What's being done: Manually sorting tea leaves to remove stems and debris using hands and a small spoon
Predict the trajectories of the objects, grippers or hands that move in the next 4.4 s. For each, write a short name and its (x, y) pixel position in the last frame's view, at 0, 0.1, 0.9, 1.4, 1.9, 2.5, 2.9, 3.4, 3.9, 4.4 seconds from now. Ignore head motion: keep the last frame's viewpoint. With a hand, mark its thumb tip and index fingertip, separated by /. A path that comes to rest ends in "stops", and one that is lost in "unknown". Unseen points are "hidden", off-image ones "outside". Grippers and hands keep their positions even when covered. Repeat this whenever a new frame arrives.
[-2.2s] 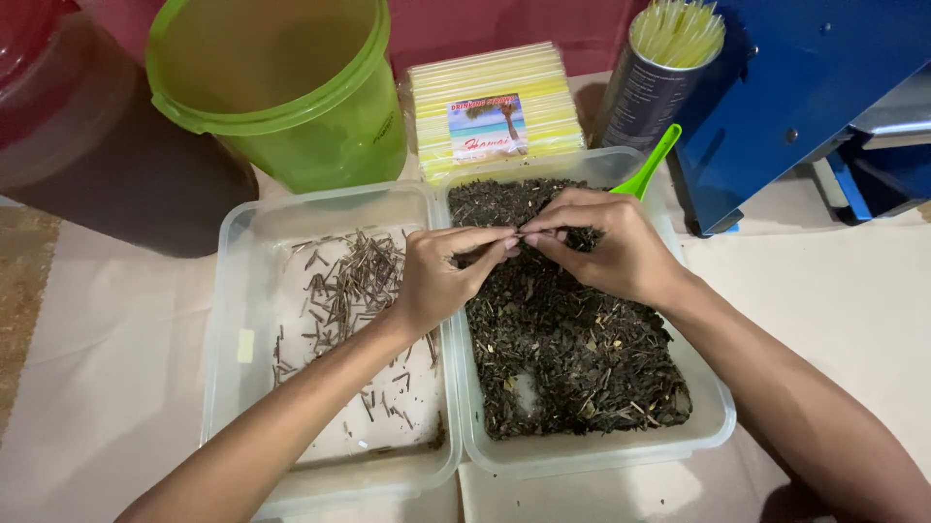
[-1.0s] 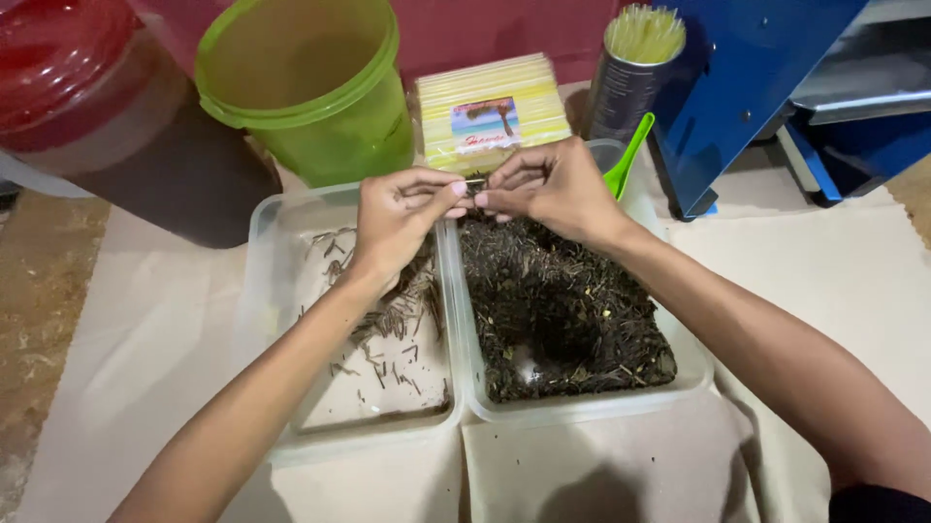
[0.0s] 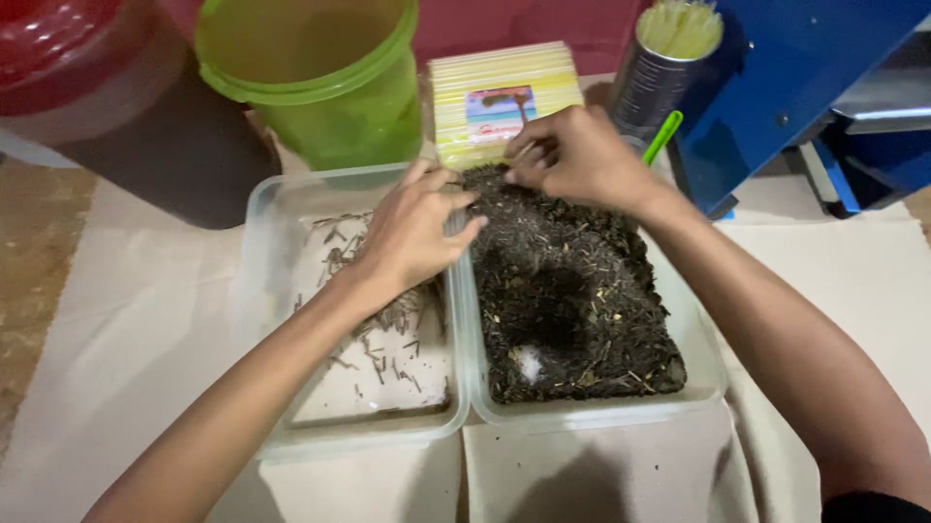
left hand: (472, 222)/(471, 207) (501, 226)/(495, 203) (526, 192)/(535, 169) (535, 194)/(541, 182) (528, 192)/(533, 185) (524, 193)/(528, 179) (531, 204)/(538, 185) (520, 187)/(525, 183) (525, 204)/(533, 191) (528, 199)/(539, 183)
right hand: (523, 176)/(515, 159) (554, 182)/(550, 163) (577, 209)/(576, 200) (555, 198)/(552, 188) (574, 196)/(569, 183) (568, 198)/(563, 183) (555, 200)/(544, 163) (579, 199)/(581, 177) (580, 292)/(603, 265) (583, 204)/(581, 207)

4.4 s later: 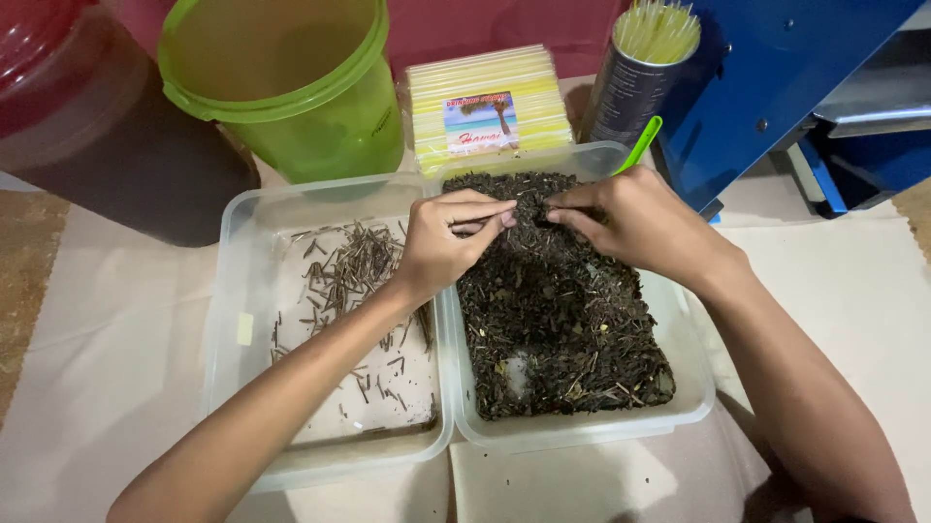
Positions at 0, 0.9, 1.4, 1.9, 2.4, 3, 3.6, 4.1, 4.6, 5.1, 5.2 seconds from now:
left hand: (506, 215)/(516, 199) (505, 219)/(514, 203) (502, 217)/(513, 201) (511, 215)/(522, 201) (515, 216)/(519, 210) (446, 222)/(450, 220) (406, 226)/(420, 217) (455, 173)/(471, 159) (467, 191)/(483, 178) (459, 235)/(462, 239) (463, 227)/(464, 228)
right hand: (562, 219)/(560, 222) (533, 225)/(530, 215) (542, 230)/(545, 217) (536, 226)/(533, 217) (537, 232)/(526, 224) (485, 227)/(478, 222) (467, 223)/(463, 217) (494, 213)/(486, 204) (550, 195)/(555, 188) (545, 189)/(535, 180) (528, 200)/(512, 190)

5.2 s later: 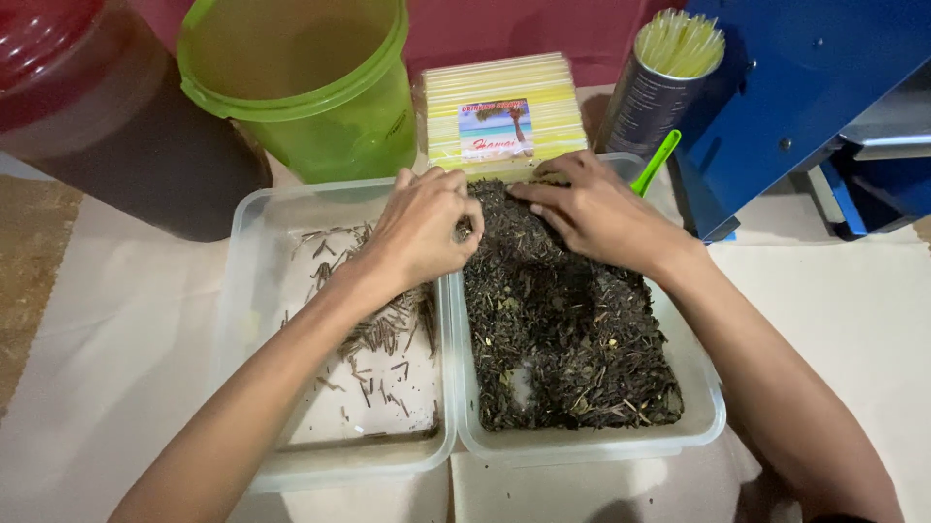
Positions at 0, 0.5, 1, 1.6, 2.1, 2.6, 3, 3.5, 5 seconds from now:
green plastic spoon: (656, 163) (656, 163) (656, 163) (656, 163) (656, 163) (656, 163) (621, 202) (633, 187) hidden
left hand: (470, 234)/(471, 235) (488, 214)/(498, 197) (499, 217)/(503, 206) (502, 212)/(501, 203) (507, 217)/(510, 206) (508, 221)/(513, 206) (512, 232)/(509, 221) (511, 231)/(515, 215) (501, 223)/(510, 221)
right hand: (536, 210)/(520, 199) (540, 222)/(535, 215) (566, 192)/(558, 184) (552, 215)/(554, 209) (545, 192)/(538, 182) (532, 219)/(529, 207) (617, 174)/(641, 178) (644, 171)/(675, 167) (580, 222)/(570, 210)

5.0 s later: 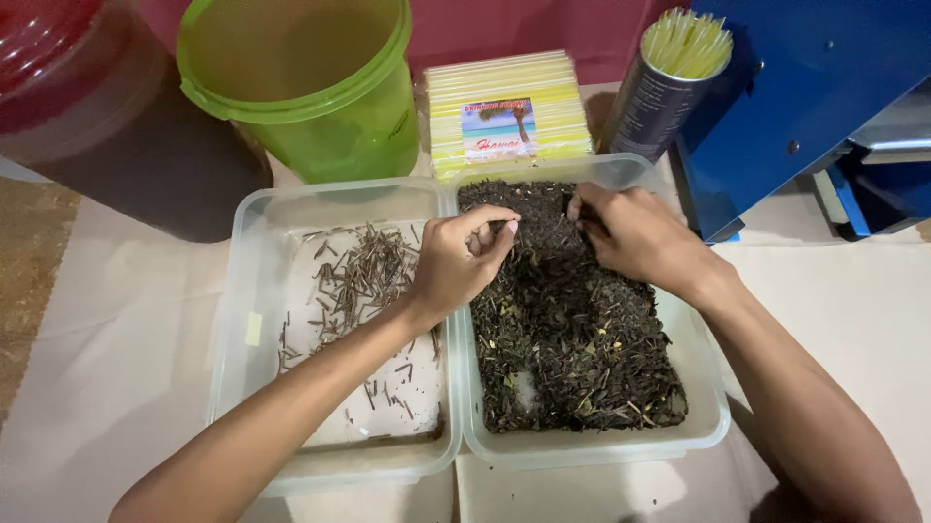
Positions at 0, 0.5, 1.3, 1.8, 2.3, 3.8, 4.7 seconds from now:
green plastic spoon: hidden (583, 198) (669, 338) (633, 339) (615, 261) (617, 246) (628, 191)
right hand: (591, 222)/(581, 210) (622, 211)/(604, 184) (699, 348)/(691, 324) (634, 339)/(636, 330) (599, 280)/(618, 258) (612, 256)/(619, 254) (669, 212)/(676, 220)

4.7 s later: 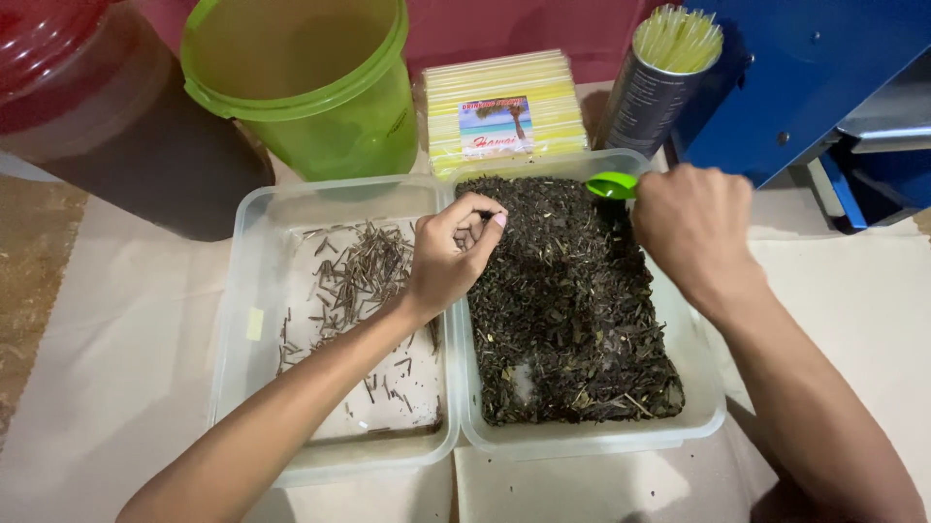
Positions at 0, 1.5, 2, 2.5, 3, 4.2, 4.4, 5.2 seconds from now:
green plastic spoon: (617, 186) (599, 346) (520, 308) (591, 214) (637, 192) (599, 164) stops
left hand: (498, 218)/(505, 218) (489, 219)/(493, 217) (489, 218)/(496, 217) (492, 222)/(498, 216) (499, 227)/(502, 222) (519, 237)/(524, 236) (520, 233)/(527, 230) (514, 231)/(527, 204)
right hand: (658, 207)/(666, 215) (634, 351)/(599, 340) (545, 304)/(530, 303) (615, 222)/(607, 201) (635, 163)/(655, 158) (548, 242)/(554, 231) (546, 233)/(543, 229) (542, 237)/(531, 233)

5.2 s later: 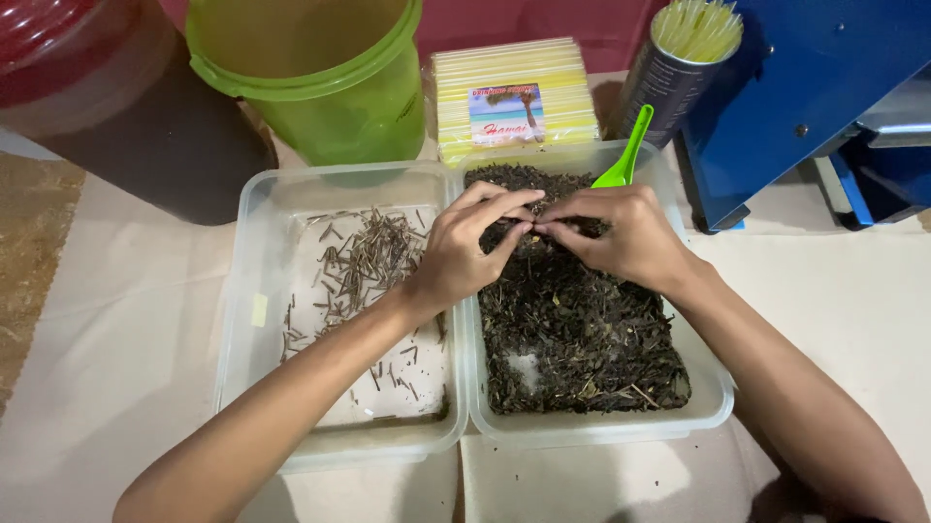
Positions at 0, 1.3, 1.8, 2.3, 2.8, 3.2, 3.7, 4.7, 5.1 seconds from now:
green plastic spoon: (626, 157) (626, 157) (626, 157) (626, 157) (608, 161) (611, 166) (636, 235) (591, 354) (577, 288)
left hand: (525, 220)/(540, 194) (359, 276)/(362, 270) (444, 211)/(451, 213) (490, 194)/(500, 193) (525, 206)/(536, 203) (526, 214)/(532, 208) (518, 213)/(528, 204) (530, 216)/(526, 216) (523, 204)/(525, 208)
right hand: (554, 228)/(543, 224) (409, 231)/(397, 224) (521, 204)/(519, 178) (573, 217)/(554, 209) (616, 156)/(626, 152) (613, 159)/(631, 127) (654, 223)/(634, 201) (644, 366)/(639, 376) (595, 279)/(587, 296)

